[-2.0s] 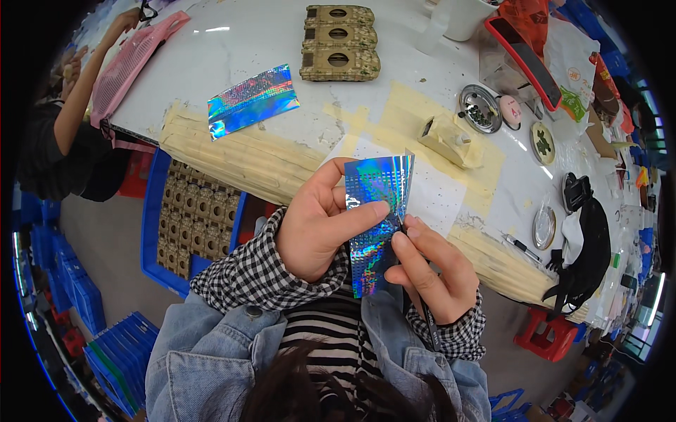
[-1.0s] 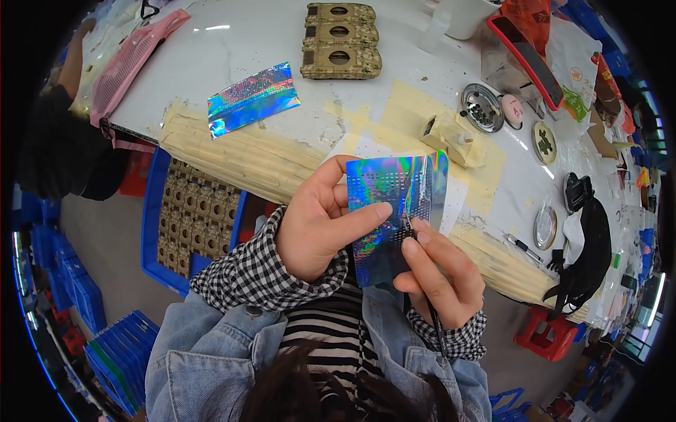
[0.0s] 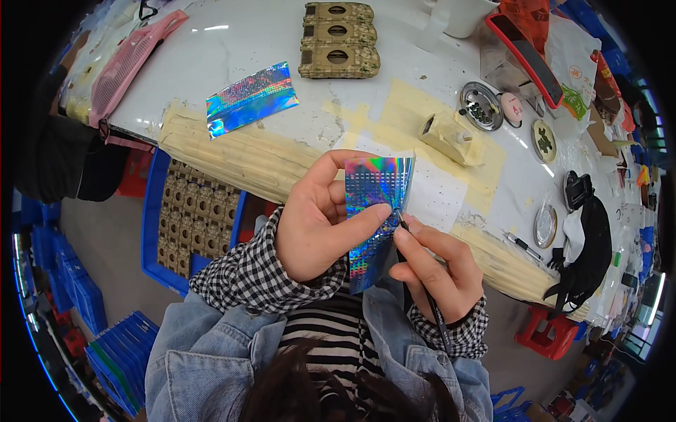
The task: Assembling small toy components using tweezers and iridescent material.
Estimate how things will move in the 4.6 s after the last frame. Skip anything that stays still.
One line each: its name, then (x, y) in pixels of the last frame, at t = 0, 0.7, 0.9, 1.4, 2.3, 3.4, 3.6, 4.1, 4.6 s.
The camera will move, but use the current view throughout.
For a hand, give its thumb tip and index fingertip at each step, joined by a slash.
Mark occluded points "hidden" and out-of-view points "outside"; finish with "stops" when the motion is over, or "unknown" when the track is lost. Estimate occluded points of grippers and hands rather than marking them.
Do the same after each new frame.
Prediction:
iridescent blue sticker sheet: (376, 220) (378, 221) (378, 220) (377, 219) (377, 221) (380, 221) (379, 221) (381, 220) (401, 231)
black tweezers: (425, 287) (425, 289) (425, 289) (424, 286) (423, 286) (425, 289) (425, 289) (426, 291) (477, 255)
left hand: (379, 212)/(374, 162) (380, 212)/(375, 169) (382, 211)/(373, 169) (382, 212)/(370, 166) (380, 214)/(370, 166) (382, 210)/(373, 167) (382, 210)/(373, 167) (380, 208)/(373, 170) (381, 209)/(388, 168)
right hand: (389, 269)/(399, 235) (390, 272)/(402, 237) (389, 271)/(400, 236) (389, 267)/(401, 232) (390, 269)/(400, 232) (389, 272)/(398, 239) (388, 273)/(398, 238) (387, 272)/(402, 238) (445, 237)/(465, 234)

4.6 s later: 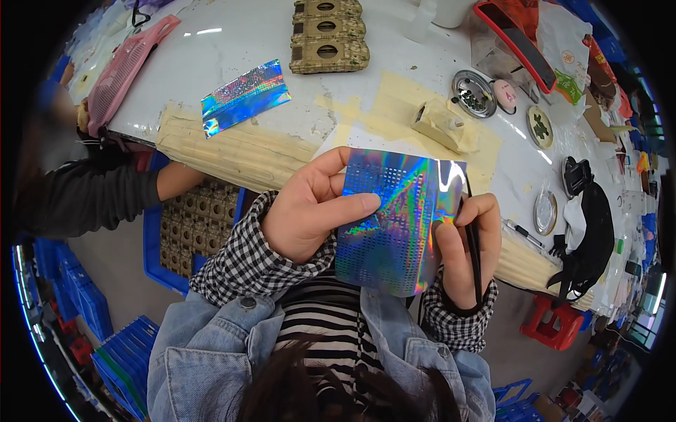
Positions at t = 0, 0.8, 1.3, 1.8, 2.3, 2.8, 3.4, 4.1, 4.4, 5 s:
iridescent blue sticker sheet: (396, 219) (418, 197) (405, 193) (395, 196) (392, 197) (391, 198) (390, 199) (393, 186) (343, 144) (348, 148)
black tweezers: (474, 241) (486, 240) (441, 265) (431, 266) (429, 264) (419, 271) (417, 274) (445, 266) (439, 255) (442, 245)
left hand: (374, 197)/(381, 157) (369, 201)/(369, 159) stops
right hand: (441, 224)/(461, 221) (451, 213)/(480, 216) (402, 247)/(438, 212) (404, 232)/(415, 212) (402, 232)/(412, 210) (394, 235)/(405, 214) (389, 242)/(400, 217) (415, 242)/(430, 220) (422, 227)/(431, 208) (419, 222)/(430, 206)

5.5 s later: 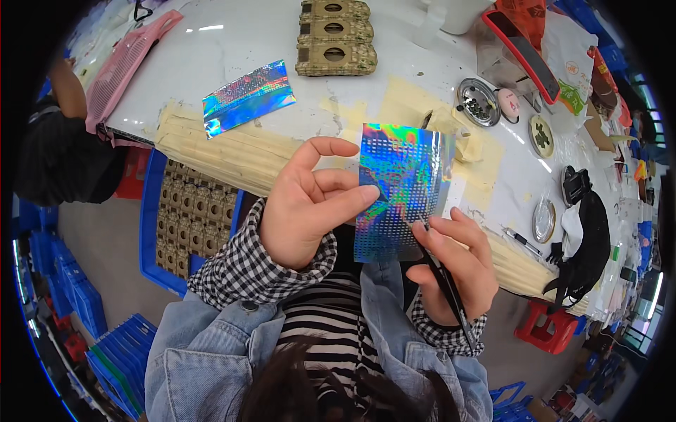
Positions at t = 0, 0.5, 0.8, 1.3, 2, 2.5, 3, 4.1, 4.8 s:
iridescent blue sticker sheet: (401, 193) (397, 202) (395, 201) (395, 203) (394, 201) (394, 200) (392, 202) (343, 142) (340, 142)
black tweezers: (445, 283) (433, 272) (431, 272) (425, 278) (424, 277) (421, 281) (420, 282) (440, 265) (438, 256)
left hand: (367, 195)/(353, 151) (378, 209)/(365, 164) (377, 208)/(363, 164) (377, 206)/(365, 165) (376, 204)/(365, 165) (378, 202)/(369, 167) (377, 201)/(367, 167) (298, 147)/(287, 116) (296, 148)/(286, 114)
right hand: (400, 269)/(430, 229) (391, 258)/(415, 220) (389, 258)/(414, 221) (386, 257)/(409, 223) (386, 255)/(406, 223) (384, 256)/(405, 225) (382, 259)/(401, 229) (411, 240)/(427, 216) (410, 231)/(426, 214)

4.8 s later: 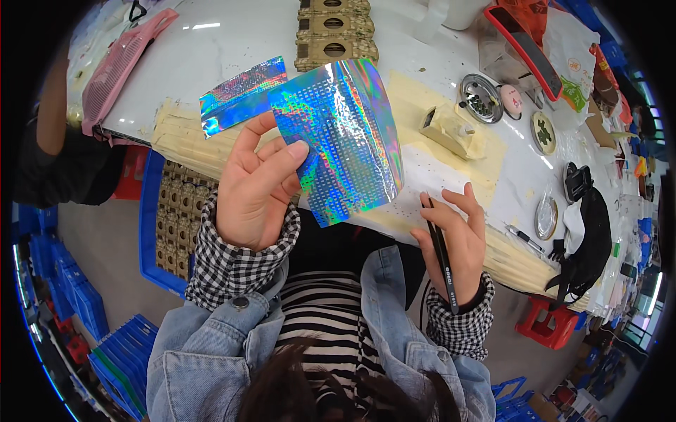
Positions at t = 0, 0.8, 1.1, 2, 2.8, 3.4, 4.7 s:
iridescent blue sticker sheet: (341, 140) (411, 198) (429, 207) (461, 205) (412, 189) (391, 173) (389, 163)
black tweezers: (441, 254) (489, 251) (494, 256) (514, 263) (456, 281) (428, 261) (409, 257)
left hand: (296, 147)/(285, 112) (370, 205)/(362, 154) (379, 220)/(374, 173) (419, 235)/(425, 171) (382, 199)/(375, 149) (377, 190)/(363, 139) (373, 177)/(362, 139)
right hand: (413, 229)/(429, 212) (475, 223)/(485, 223) (461, 228)/(490, 239) (495, 226)/(511, 245) (409, 306)/(466, 234) (384, 235)/(410, 208) (382, 218)/(396, 191)

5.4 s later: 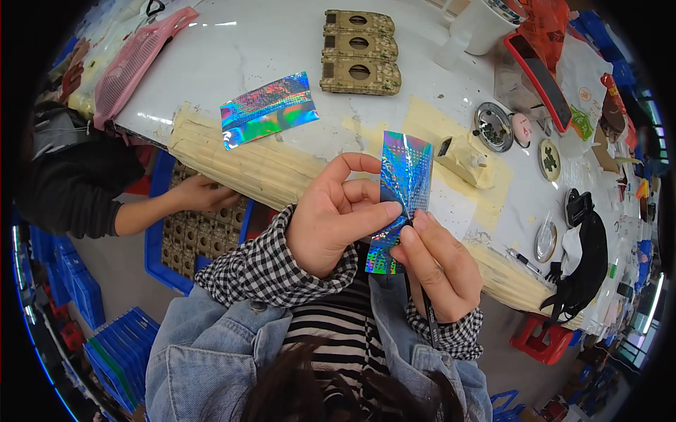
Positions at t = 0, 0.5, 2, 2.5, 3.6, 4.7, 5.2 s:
iridescent blue sticker sheet: (401, 198) (402, 198) (379, 170) (343, 147) (378, 169) (390, 196) (387, 199)
black tweezers: (425, 290) (427, 291) (453, 287) (436, 264) (464, 270) (426, 277) (426, 277)
left hand: (390, 208)/(382, 168) (387, 215)/(380, 167) (348, 176)/(334, 139) (304, 148)/(295, 116) (350, 182)/(340, 138) (376, 209)/(368, 175) (376, 210)/(366, 176)
right hand: (396, 251)/(408, 228) (396, 254)/(408, 232) (426, 253)/(438, 236) (424, 233)/(431, 219) (430, 272)/(448, 235) (389, 255)/(411, 232) (391, 250)/(412, 229)

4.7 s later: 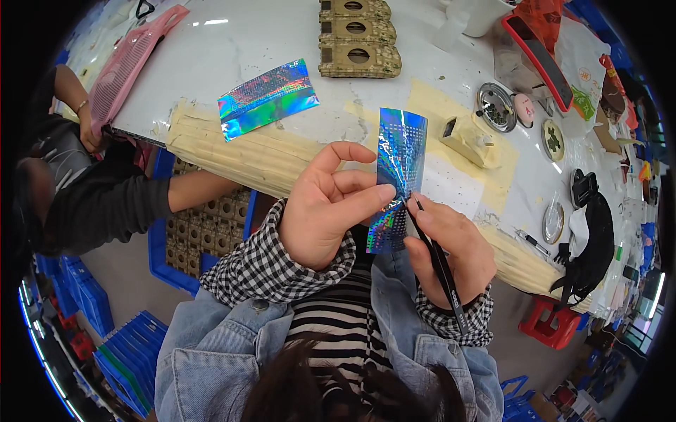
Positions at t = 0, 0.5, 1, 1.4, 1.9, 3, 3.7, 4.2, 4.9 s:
iridescent blue sticker sheet: (397, 178) (394, 181) (395, 180) (393, 180) (391, 180) (388, 181) (394, 177) (395, 177) (361, 138)
black tweezers: (438, 260) (439, 260) (433, 265) (427, 266) (427, 266) (428, 266) (418, 275) (419, 274) (457, 253)
left hand: (383, 192)/(373, 158) (383, 193)/(371, 159) (383, 190)/(372, 157) (379, 185)/(369, 156) (379, 187)/(369, 158) (379, 188)/(365, 158) (378, 186)/(366, 156) (377, 185)/(366, 156) (322, 151)/(309, 124)
right hand: (399, 239)/(422, 213) (401, 234)/(422, 210) (394, 241)/(420, 216) (396, 236)/(412, 212) (398, 235)/(410, 212) (397, 229)/(408, 211) (392, 236)/(400, 219) (390, 237)/(402, 219) (440, 220)/(450, 207)

